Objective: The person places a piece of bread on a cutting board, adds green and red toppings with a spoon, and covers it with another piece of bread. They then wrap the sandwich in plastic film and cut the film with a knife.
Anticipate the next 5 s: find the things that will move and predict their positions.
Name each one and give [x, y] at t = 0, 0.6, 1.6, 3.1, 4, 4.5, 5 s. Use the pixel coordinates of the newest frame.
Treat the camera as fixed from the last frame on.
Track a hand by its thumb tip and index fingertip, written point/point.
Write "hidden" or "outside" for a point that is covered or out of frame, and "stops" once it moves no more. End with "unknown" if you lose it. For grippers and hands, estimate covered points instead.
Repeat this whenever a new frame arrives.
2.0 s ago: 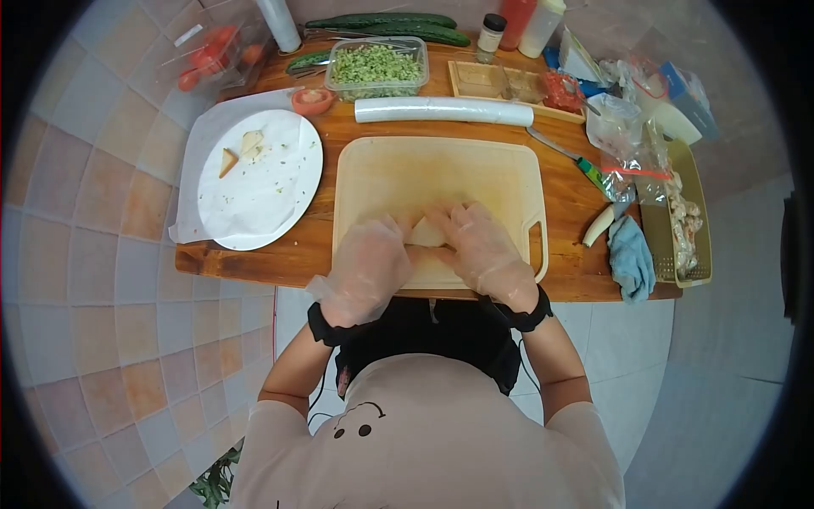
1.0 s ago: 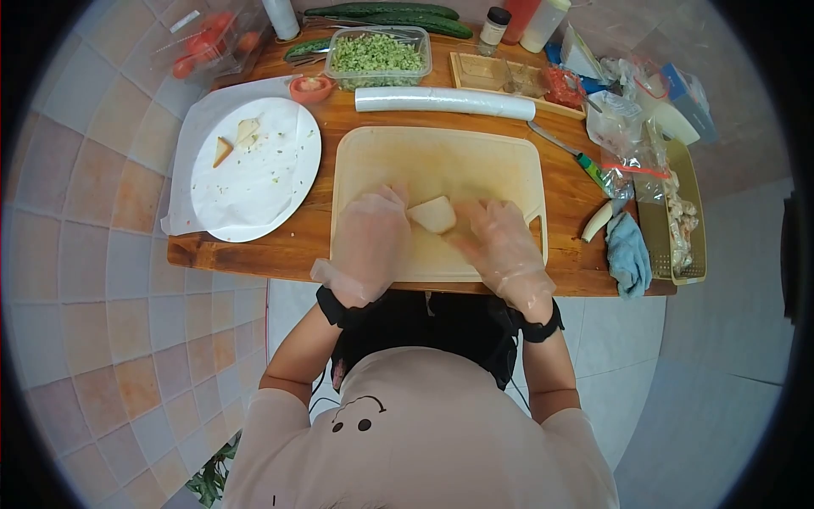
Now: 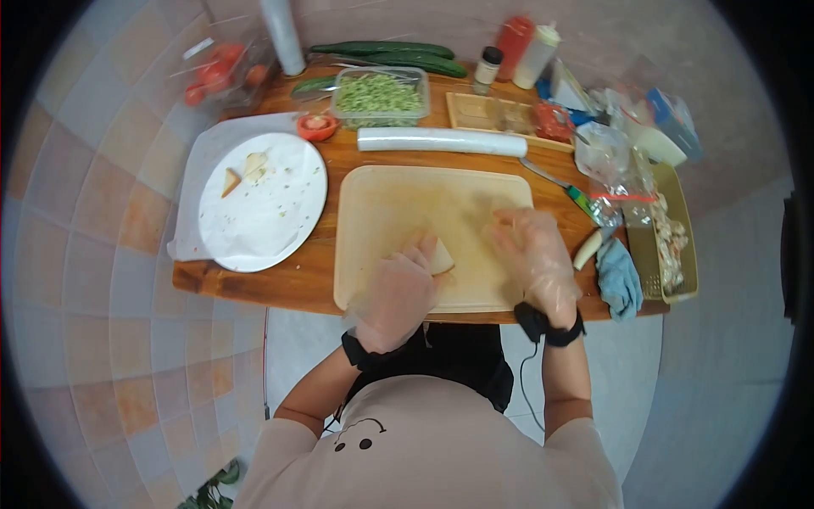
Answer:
small metal spoon: [574, 134] [584, 141] [484, 77] [428, 103] [455, 251] stops
left hand: [439, 281]/[423, 235] [434, 286]/[427, 236] [436, 284]/[420, 238] [431, 281]/[417, 239] [428, 282]/[404, 234] stops
right hand: [499, 230]/[505, 218] [581, 159]/[588, 157] [514, 84]/[515, 98] [439, 116]/[433, 110] [480, 259]/[481, 255] [482, 279]/[476, 267] [486, 274]/[482, 264]

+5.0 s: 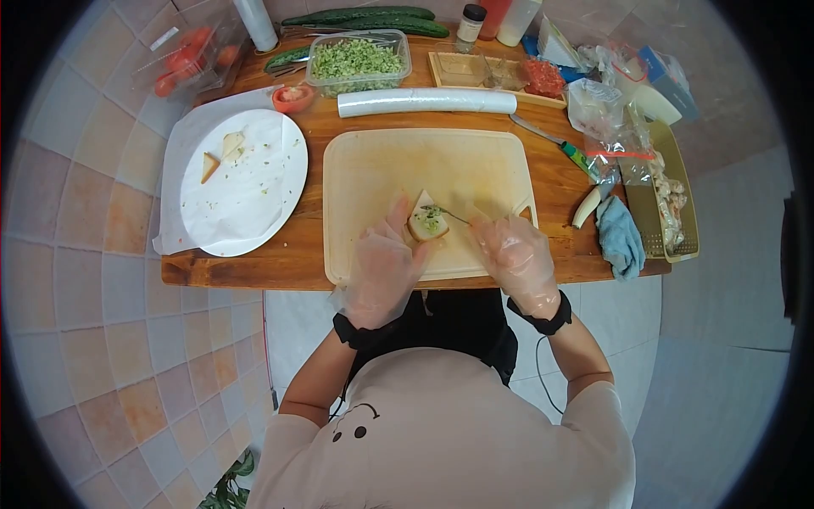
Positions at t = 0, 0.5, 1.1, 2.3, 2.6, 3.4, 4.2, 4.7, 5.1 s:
small metal spoon: [452, 216] [451, 214] [454, 211] [452, 222] [465, 233] [541, 101] [554, 79] [554, 80] [559, 84]
left hand: [423, 247]/[398, 197] [424, 248]/[415, 204] [421, 248]/[414, 208] [429, 251]/[405, 198] [430, 251]/[406, 199] [427, 252]/[410, 207] [401, 235]/[393, 213] stops
right hand: [483, 235]/[479, 225] [479, 236]/[474, 222] [479, 228]/[479, 218] [479, 224]/[480, 220] [494, 232]/[496, 231] [563, 105]/[556, 123] [563, 101]/[566, 97] [564, 89]/[567, 94] [573, 75]/[572, 83]

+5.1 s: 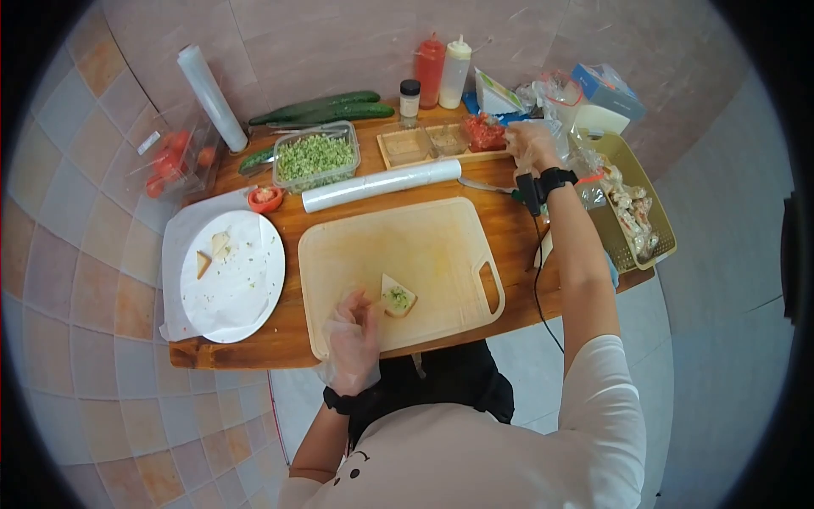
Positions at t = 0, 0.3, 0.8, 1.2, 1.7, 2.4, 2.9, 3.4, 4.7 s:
small metal spoon: [499, 135] [479, 146] [417, 282] [412, 287] [412, 289] [455, 192] [504, 130] [498, 132] [412, 291]
left hand: [373, 310]/[361, 290] [396, 322]/[365, 281] [406, 328]/[369, 280] [404, 319]/[371, 268] [407, 317]/[371, 265] [391, 328]/[356, 275] [396, 324]/[364, 275] [410, 311]/[368, 267] [390, 321]/[359, 268]
right hand: [510, 122]/[510, 130] [500, 153]/[495, 158] [443, 282]/[444, 277] [448, 295]/[438, 285] [436, 285]/[440, 286] [481, 200]/[478, 199] [512, 138]/[519, 136] [502, 128]/[511, 134] [442, 299]/[440, 291]

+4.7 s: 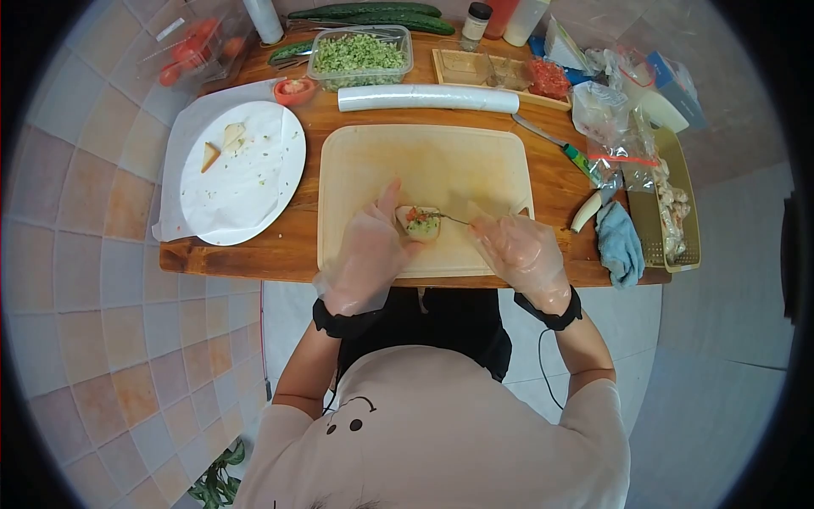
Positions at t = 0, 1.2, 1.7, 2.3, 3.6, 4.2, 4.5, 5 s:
small metal spoon: [448, 218] [446, 214] [581, 89] [560, 83] [538, 110] [451, 225] stops
right hand: [479, 235]/[480, 225] [474, 230]/[479, 225] [600, 102]/[594, 112] [561, 95]/[569, 96] [566, 118]/[552, 131] [479, 233]/[481, 227] [479, 240]/[482, 228] [484, 221]/[479, 229]

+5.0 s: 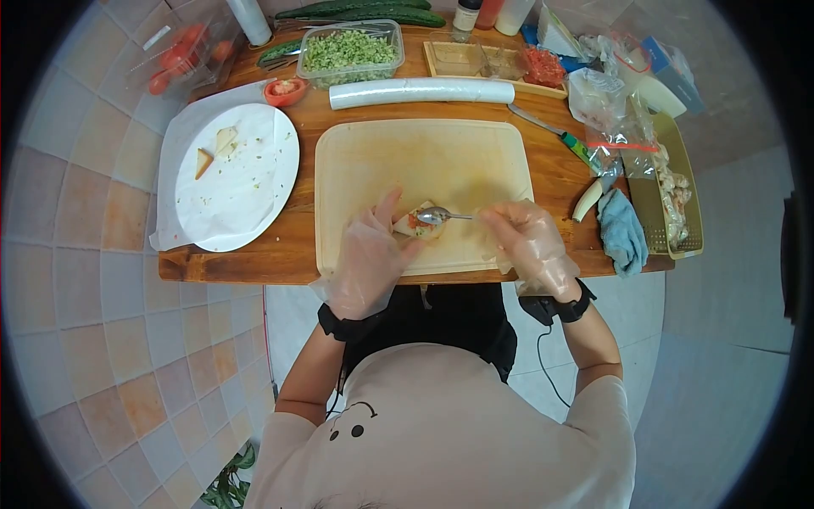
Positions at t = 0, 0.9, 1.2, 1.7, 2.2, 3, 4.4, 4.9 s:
small metal spoon: [450, 216] [579, 64] [565, 67] [548, 71] [558, 75] [560, 67] [451, 216] [456, 213]
left hand: [415, 241]/[394, 187] [416, 244]/[396, 189] [417, 245]/[396, 190] [418, 244]/[396, 191] [419, 243]/[395, 191] [417, 243]/[397, 189] [439, 262]/[438, 214] [414, 240]/[410, 213]
right hand: [484, 215]/[480, 223] [598, 78]/[590, 84] [572, 82]/[576, 79] [544, 92]/[548, 83] [563, 72]/[572, 79] [576, 68]/[576, 76] [481, 235]/[483, 224] [485, 230]/[487, 222]

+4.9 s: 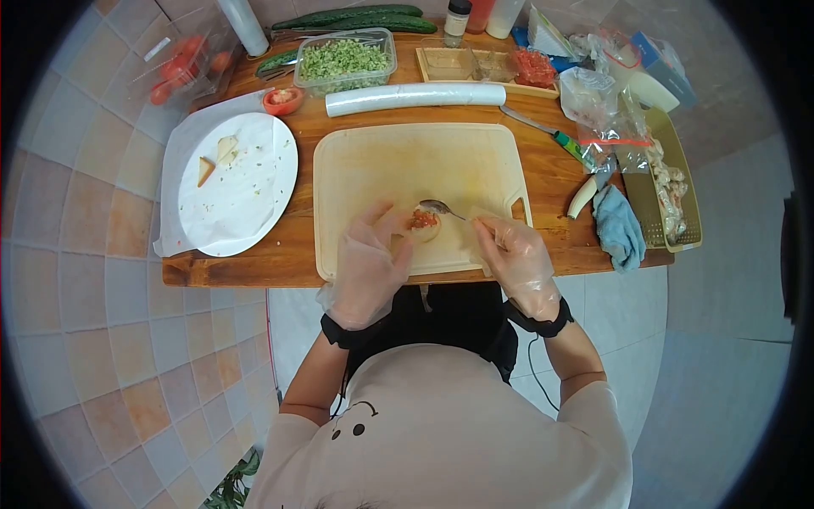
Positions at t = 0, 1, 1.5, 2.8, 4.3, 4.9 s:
small metal spoon: [450, 213] [434, 221] [556, 85] hidden hidden hidden
triangular bread piece with brown crust: [206, 171] [206, 171] [206, 171] [193, 172] [458, 217] [506, 207]
left hand: [409, 240]/[405, 214] [378, 226]/[375, 208] [377, 229]/[374, 210] [199, 179]/[183, 164] [395, 244]/[396, 181] [423, 227]/[426, 190]
right hand: [478, 228]/[480, 220] [462, 218]/[461, 232] [576, 98]/[567, 109] [548, 187]/[550, 177] [458, 232]/[461, 204] [503, 216]/[501, 192]

